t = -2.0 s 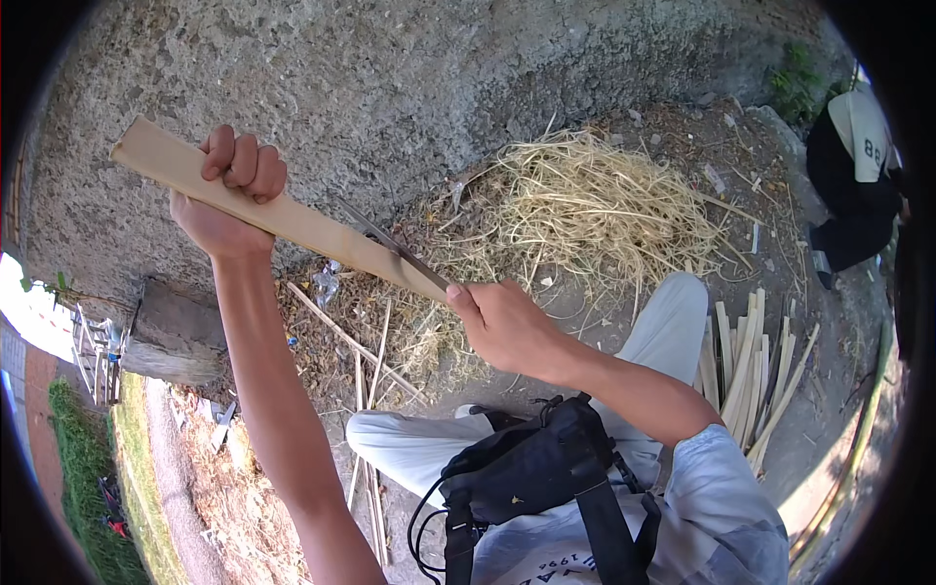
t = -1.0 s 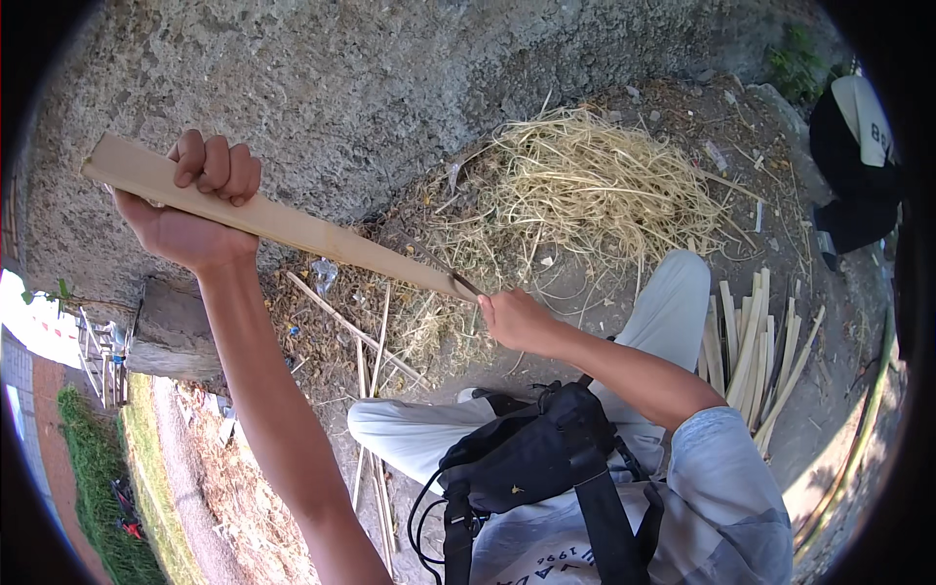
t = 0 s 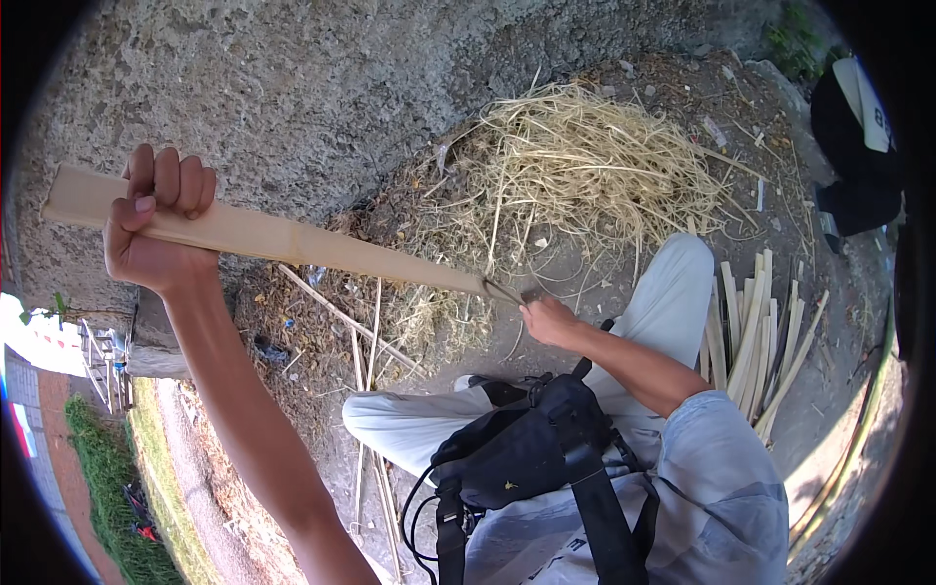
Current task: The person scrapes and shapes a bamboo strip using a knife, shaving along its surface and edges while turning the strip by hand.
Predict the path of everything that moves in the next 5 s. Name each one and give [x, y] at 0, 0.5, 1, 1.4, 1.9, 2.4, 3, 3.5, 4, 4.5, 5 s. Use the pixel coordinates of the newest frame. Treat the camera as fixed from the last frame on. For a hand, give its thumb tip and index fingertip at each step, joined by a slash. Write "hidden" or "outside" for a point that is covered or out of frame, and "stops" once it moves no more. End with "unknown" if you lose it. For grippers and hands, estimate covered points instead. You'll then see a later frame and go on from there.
long flat bamboo strip: [292, 243] [300, 256] [288, 267] [280, 234] [310, 194] [302, 214] [314, 203] [317, 184] [306, 192] [288, 208] [311, 204]
knife with wooden handle: [510, 295] [538, 312] [542, 313] [500, 261] [451, 255] [450, 264] [500, 295] [492, 283] [419, 234] [401, 237] [445, 257]
left hand: [145, 204]/[141, 204] [142, 235]/[133, 224] [138, 247]/[132, 236] [162, 162]/[153, 193] [204, 74]/[207, 105] [185, 97]/[190, 130] [201, 82]/[203, 113] [192, 69]/[197, 106] [187, 77]/[201, 106] [174, 97]/[172, 132] [178, 84]/[173, 124]
right hand: [520, 306]/[532, 313] [547, 326]/[553, 327] [546, 329]/[555, 333] [508, 287]/[519, 288] [476, 282]/[474, 281] [475, 287]/[484, 306] [502, 297]/[517, 322] [493, 284]/[511, 314] [435, 270]/[447, 289] [443, 269]/[449, 295] [482, 284]/[487, 300]

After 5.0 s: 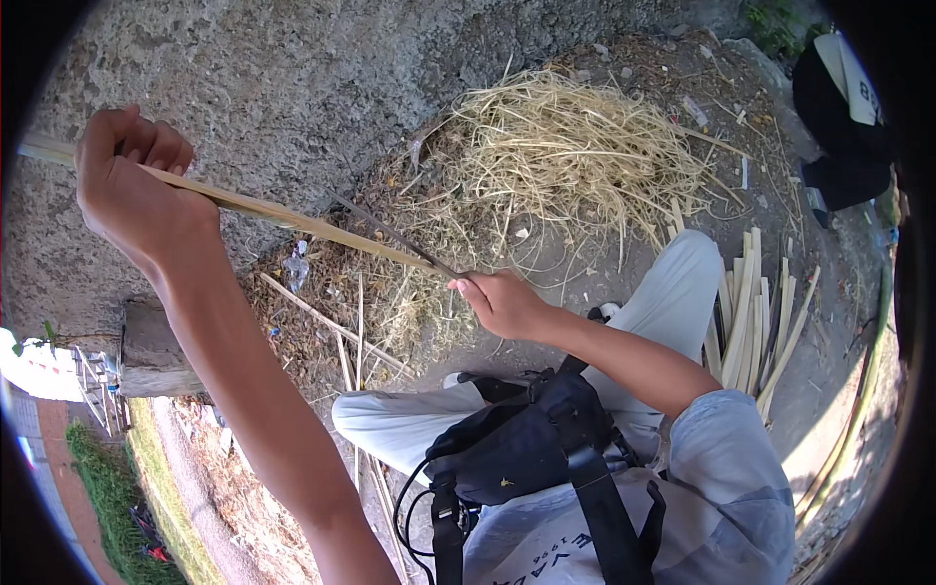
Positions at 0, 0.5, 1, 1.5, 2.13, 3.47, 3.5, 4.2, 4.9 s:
long flat bamboo strip: [271, 212] [276, 286] [278, 327] stops
knife with wooden handle: [424, 254] [460, 302] [458, 313] [459, 317] [477, 312] [480, 311] [479, 311] [449, 315] [467, 316]
left hand: [129, 103]/[126, 144] [87, 242]/[91, 281] [91, 334]/[93, 349] [97, 338]/[99, 354] [102, 354]/[106, 372] [102, 334]/[105, 353] [103, 331]/[106, 351] [98, 331]/[105, 357] [102, 337]/[107, 362]
right hand: [464, 280]/[471, 296] [482, 318]/[478, 321] [479, 329]/[483, 331] [478, 334]/[482, 335] [485, 324]/[493, 333] [495, 325]/[502, 335] [494, 326]/[501, 335] [475, 333]/[481, 341] [489, 325]/[499, 339]

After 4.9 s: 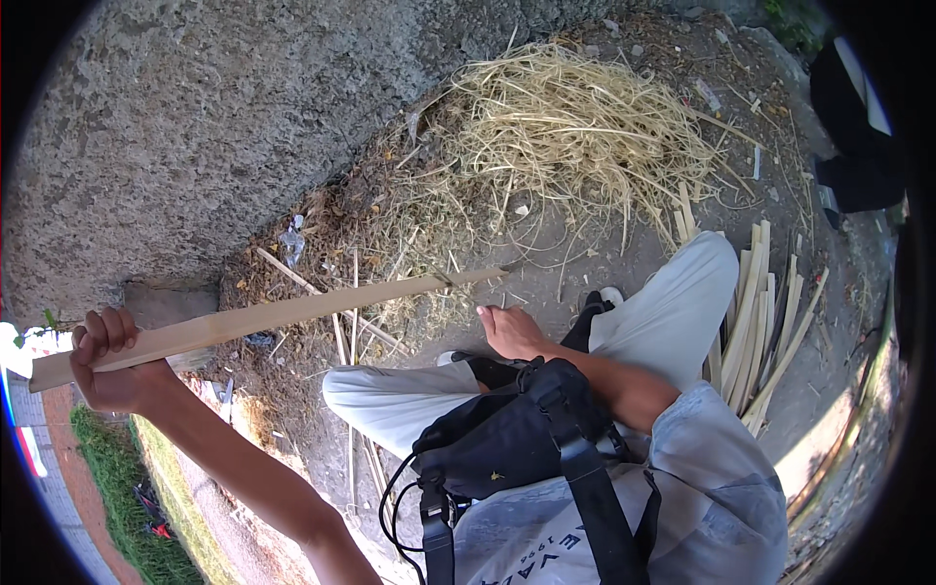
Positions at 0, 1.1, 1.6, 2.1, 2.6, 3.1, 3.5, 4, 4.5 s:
long flat bamboo strip: [259, 317] [261, 308] [258, 310] [251, 314] [255, 304] [252, 308] [254, 311] [253, 344] [251, 352]
knife with wooden handle: [461, 294] [510, 287] [506, 282] [501, 290] [503, 298] [529, 293] [518, 294] stops
left hand: [86, 334]/[93, 357] [91, 322]/[98, 343] [93, 325]/[99, 343] [89, 330]/[94, 350] [90, 309]/[95, 334] [95, 316]/[102, 340] [97, 319]/[103, 343] [101, 395]/[99, 393] [104, 410]/[100, 405]
right hand: [483, 304]/[493, 318] [519, 294]/[530, 313] [518, 297]/[530, 313] [508, 307]/[521, 319] [510, 314]/[525, 324] [533, 312]/[547, 324] [520, 311]/[537, 323] [527, 309]/[535, 334] [538, 314]/[535, 328]

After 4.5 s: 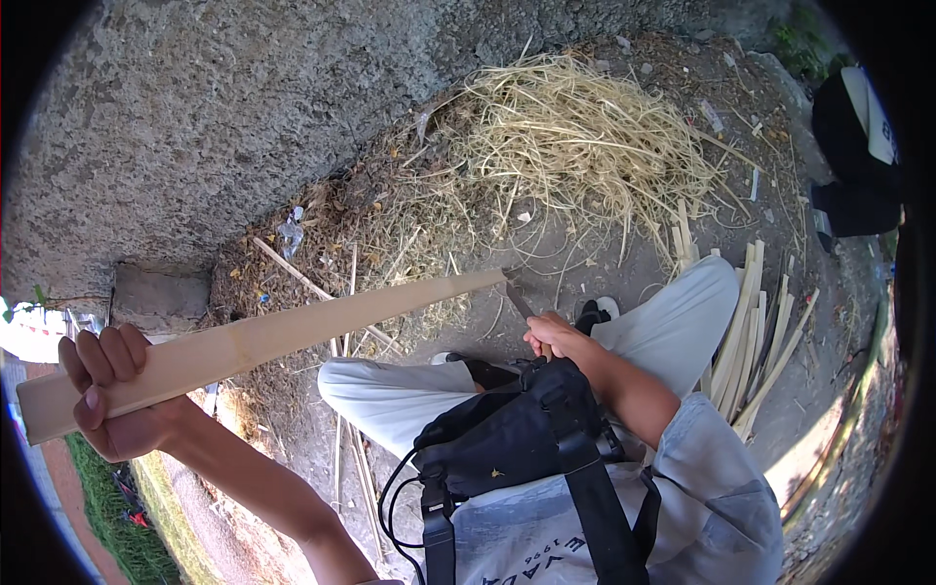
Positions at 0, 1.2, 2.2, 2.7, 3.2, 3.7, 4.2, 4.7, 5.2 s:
long flat bamboo strip: [259, 339] [238, 334] [223, 356] [221, 381] [242, 413] [246, 420] [245, 416] [245, 435] [252, 440]
knife with wooden handle: [521, 303] [525, 307] [533, 307] [511, 322] [527, 313] [534, 268] [525, 260] [516, 253] [506, 258]
left hand: [98, 391]/[93, 386] [68, 383]/[61, 367] unknown
right hand: [536, 319]/[532, 333] [533, 326]/[533, 337] [536, 327]/[538, 338] [533, 325]/[539, 322] [551, 319]/[550, 316] [544, 287]/[547, 291] [498, 341]/[508, 341] [525, 261]/[535, 267] [517, 262]/[532, 277]

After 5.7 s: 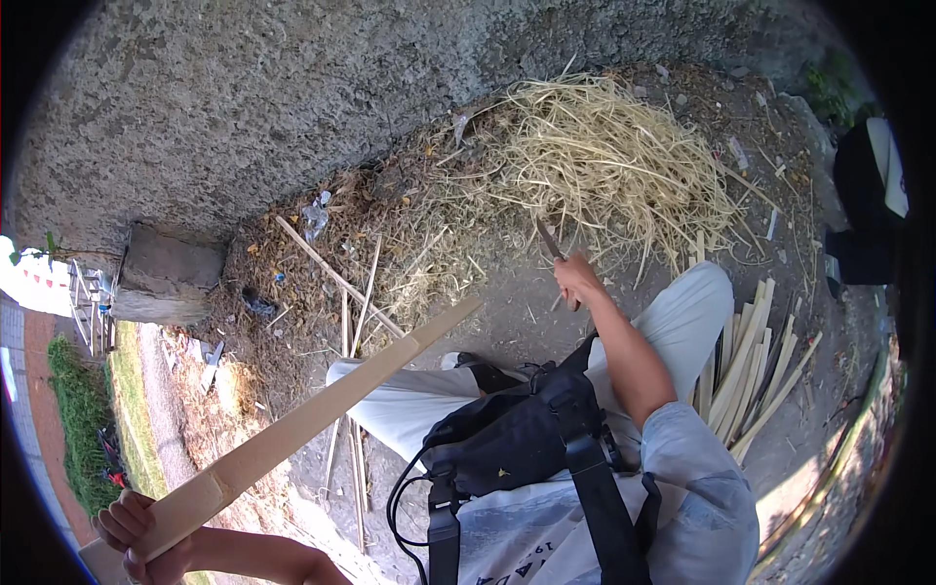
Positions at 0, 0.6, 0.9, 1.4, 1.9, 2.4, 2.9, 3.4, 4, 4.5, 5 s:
long flat bamboo strip: [281, 439] [280, 325] [318, 210] [308, 229] [290, 263] [299, 279] [291, 260] [286, 149] [278, 168] [322, 176] [344, 178]
knife with wooden handle: [554, 250] [540, 252] [516, 265] [485, 269] [475, 273] [454, 262] [484, 260] [453, 203] [461, 204] [494, 226] [480, 207]
left hand: [131, 549]/[129, 537] [110, 368]/[90, 344] [123, 118]/[132, 102] [107, 193]/[108, 185] [94, 260]/[93, 259] [91, 281]/[90, 292] [97, 244]/[95, 276] [157, 64]/[164, 74] [174, 64]/[197, 67] [193, 22]/[214, 31] [195, 14]/[210, 25]
right hand: [555, 257]/[559, 277] [555, 266]/[558, 282] [537, 277]/[531, 300] [499, 291]/[500, 303] [490, 289]/[493, 305] [485, 288]/[486, 308] [509, 273]/[510, 306] [482, 229]/[494, 271] [477, 215]/[493, 271] [508, 233]/[510, 284] [499, 217]/[498, 272]

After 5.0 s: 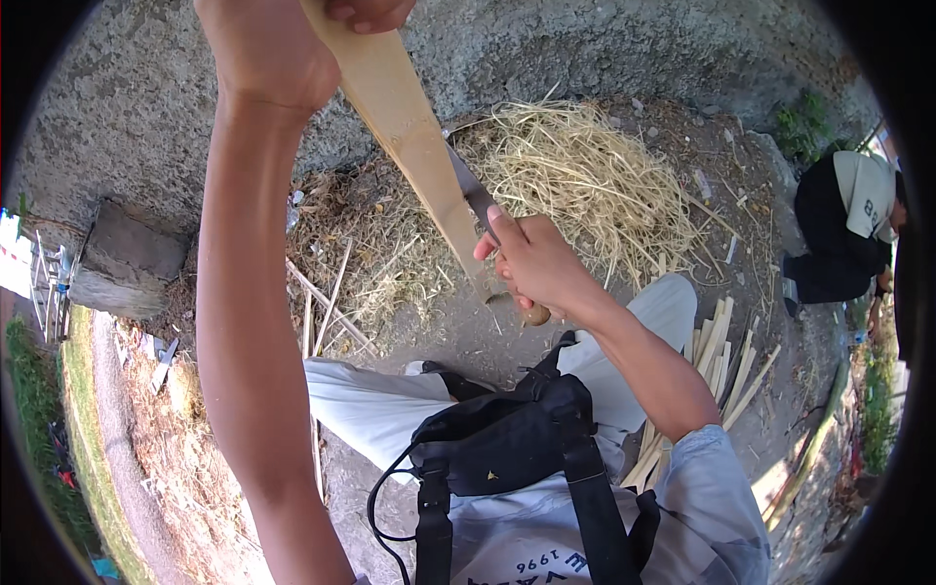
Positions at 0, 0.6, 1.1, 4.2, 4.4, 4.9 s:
long flat bamboo strip: [409, 129] [408, 147] [394, 145] [348, 166] [342, 167] [327, 172]
knife with wooden handle: [481, 203] [480, 211] [474, 221] [492, 300] [478, 286] [511, 317]
left hand: outside outside outside [200, 4]/[194, 16] unknown
right hand: [499, 214]/[492, 267] [488, 228]/[484, 272] [481, 242]/[480, 284] [496, 304]/[504, 321] [487, 301]/[492, 315] [509, 326]/[517, 334]

